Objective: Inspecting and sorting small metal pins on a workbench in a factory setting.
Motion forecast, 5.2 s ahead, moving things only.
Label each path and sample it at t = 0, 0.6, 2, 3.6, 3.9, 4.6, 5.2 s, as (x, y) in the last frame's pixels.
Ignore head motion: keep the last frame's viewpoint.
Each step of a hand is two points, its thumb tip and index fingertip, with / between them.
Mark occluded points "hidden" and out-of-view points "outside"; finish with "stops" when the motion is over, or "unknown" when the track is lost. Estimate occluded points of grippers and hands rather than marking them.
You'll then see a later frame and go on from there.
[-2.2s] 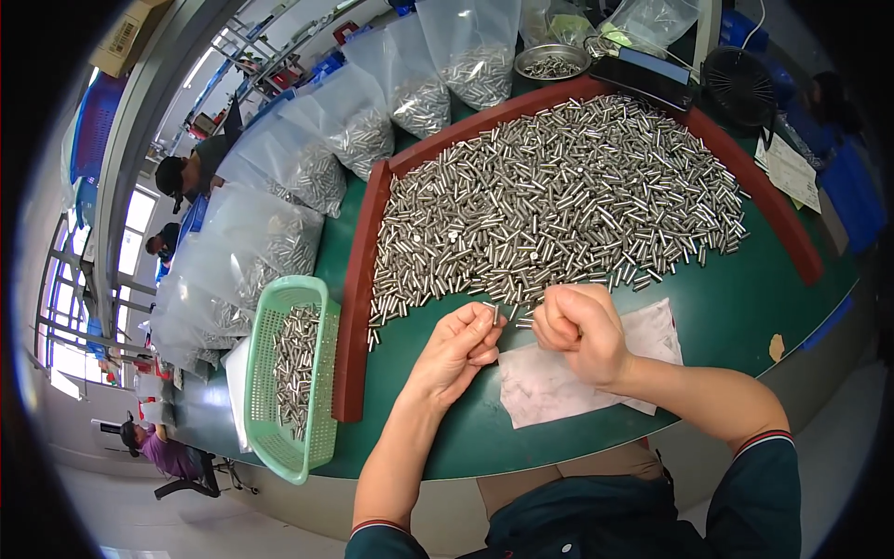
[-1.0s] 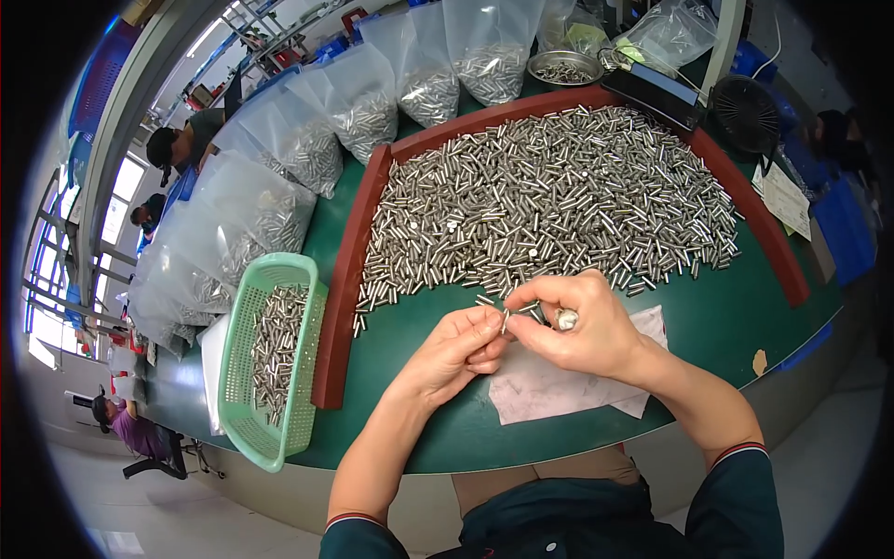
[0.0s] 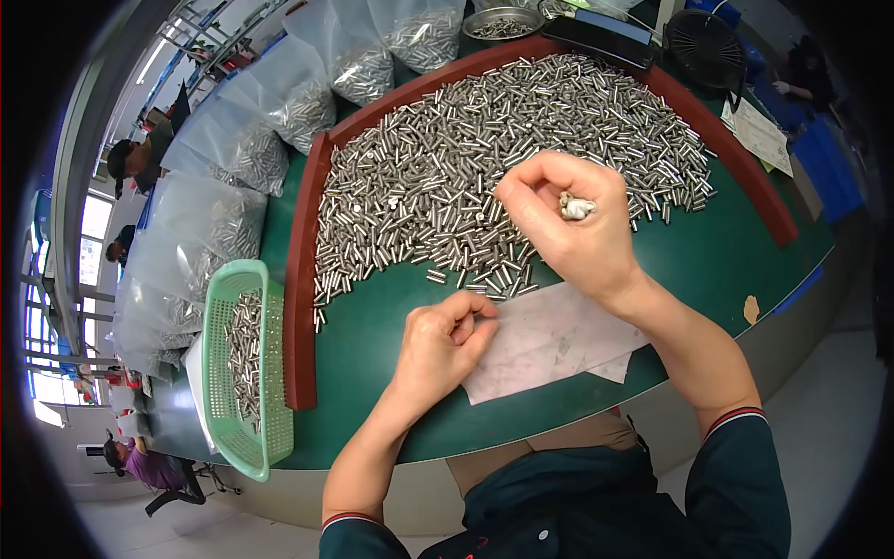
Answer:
metal scraper with cloth-wrapped handle: (574, 208) (566, 203) (544, 237) (545, 238) (547, 237) (523, 284) (523, 283)
small metal pin: hidden hidden (438, 281) (419, 271) (422, 272) (485, 325) (484, 325)
left hand: (488, 327)/(481, 321) (524, 294)/(526, 285) (429, 281)/(445, 269) (420, 277)/(416, 269) (421, 277)/(418, 268) (478, 335)/(472, 327) (477, 336)/(473, 324)
right hand: (508, 189)/(508, 201) (505, 180)/(507, 189) (525, 189)/(516, 218) (517, 196)/(509, 225) (518, 196)/(511, 224) (507, 221)/(525, 290) (503, 230)/(525, 286)

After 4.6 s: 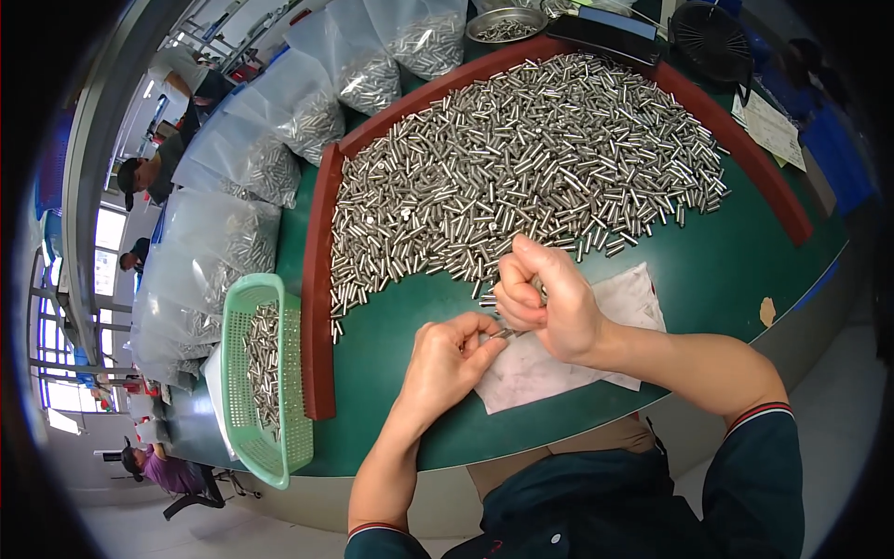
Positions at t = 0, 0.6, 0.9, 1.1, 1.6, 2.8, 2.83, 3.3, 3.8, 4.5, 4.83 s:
small metal pin: (500, 334) (499, 334) (499, 336) (496, 337) (491, 332) (451, 308) (450, 308) (436, 308) hidden hidden hidden
left hand: (494, 344)/(488, 336) (492, 345)/(488, 333) (494, 345)/(490, 333) (493, 345)/(489, 334) (489, 336)/(479, 332) (436, 296)/(474, 302) (437, 296)/(474, 302) (415, 290)/(441, 312) (464, 299)/(459, 291) (444, 295)/(453, 291) (447, 296)/(460, 296)
right hand: (518, 233)/(538, 301) (514, 242)/(539, 298) (513, 246)/(539, 301) (507, 263)/(536, 312) (504, 269)/(532, 311) (513, 254)/(535, 302) stops

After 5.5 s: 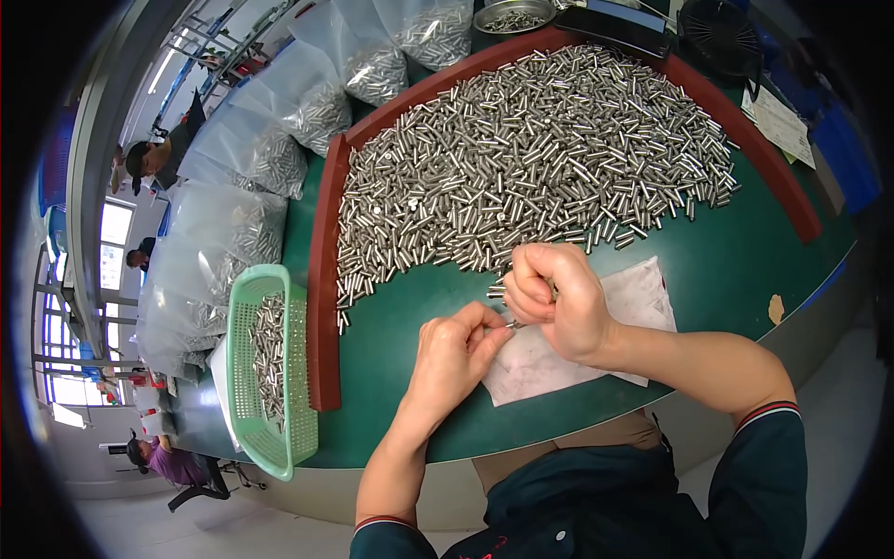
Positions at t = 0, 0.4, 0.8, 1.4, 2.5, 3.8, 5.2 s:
metal scraper with cloth-wrapped handle: (548, 293) (542, 303) (558, 282) (581, 250) (554, 281) hidden (568, 255)
small metal pin: (511, 324) (505, 327) (492, 318) (467, 304) (503, 322) (502, 323) (451, 291)
left hand: (500, 335)/(489, 329) (499, 335)/(488, 334) (501, 331)/(491, 331) (456, 301)/(466, 308) (489, 326)/(486, 323) (492, 330)/(486, 328) (434, 281)/(458, 290)
right hand: (524, 250)/(549, 298) (522, 260)/(545, 306) (508, 283)/(532, 323) (567, 203)/(584, 250) (535, 232)/(558, 280) (519, 265)/(541, 309) (552, 210)/(572, 255)

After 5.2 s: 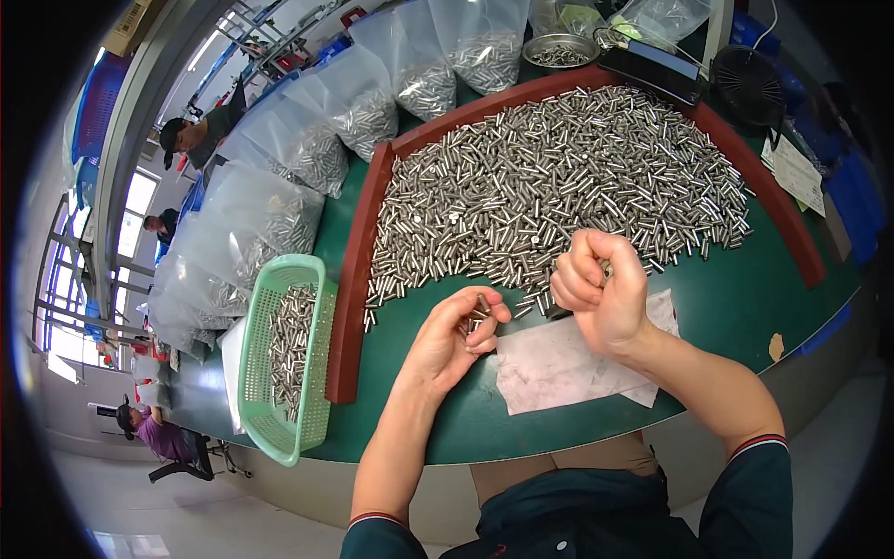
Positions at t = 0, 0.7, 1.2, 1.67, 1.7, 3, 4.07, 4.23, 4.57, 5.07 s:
metal scraper with cloth-wrapped handle: (595, 279) (589, 283) (587, 286) (586, 293) (586, 293) (588, 287) (577, 315) stops
small metal pin: hidden hidden (524, 328) (499, 309) (499, 310) hidden hidden hidden hidden hidden
small metal pin: hidden hidden hidden hidden hidden (521, 303) (532, 337) stops
left hand: (469, 291)/(489, 302) (512, 320)/(507, 314) (513, 331)/(508, 328) (488, 309)/(495, 306) (489, 308)/(496, 306) (502, 303)/(506, 304) (521, 343)/(513, 341) stops
right hand: (586, 238)/(599, 280) (580, 239)/(591, 283) (576, 243)/(588, 287) (575, 248)/(588, 293) (576, 247)/(588, 293) (579, 240)/(590, 286) (563, 272)/(578, 314) (563, 272)/(577, 314) unknown

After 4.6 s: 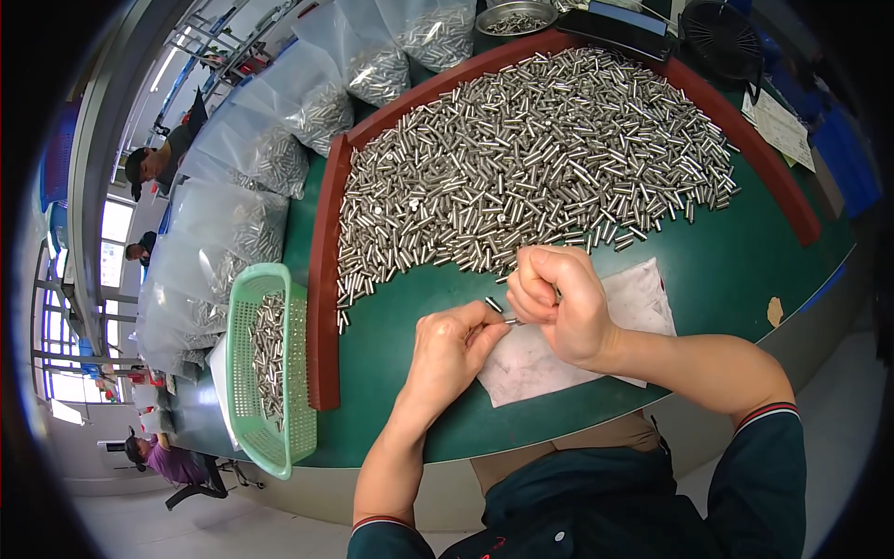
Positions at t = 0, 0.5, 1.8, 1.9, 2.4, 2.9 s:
small metal pin: (493, 303) (493, 303) (493, 303) (493, 303) (508, 325) (508, 324)
left hand: (500, 329)/(491, 327) (500, 330)/(491, 328) (441, 284)/(455, 301) (468, 298)/(471, 291) (498, 331)/(490, 329) (496, 333)/(489, 332)

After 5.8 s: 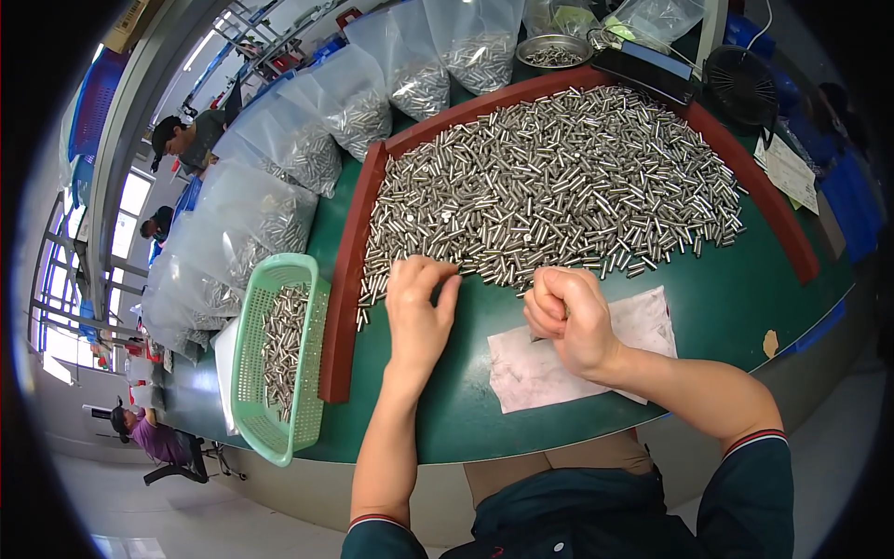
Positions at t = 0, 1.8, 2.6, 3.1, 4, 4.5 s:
metal scraper with cloth-wrapped handle: (542, 331) hidden (587, 291) (600, 272) (594, 275) (593, 275)
small metal pin: hidden (524, 337) (487, 303) hidden hidden hidden
left hand: (445, 277)/(443, 270) (510, 340)/(504, 338) (478, 302)/(494, 297) (527, 303)/(524, 294) (482, 301)/(493, 294) (487, 303)/(496, 296)

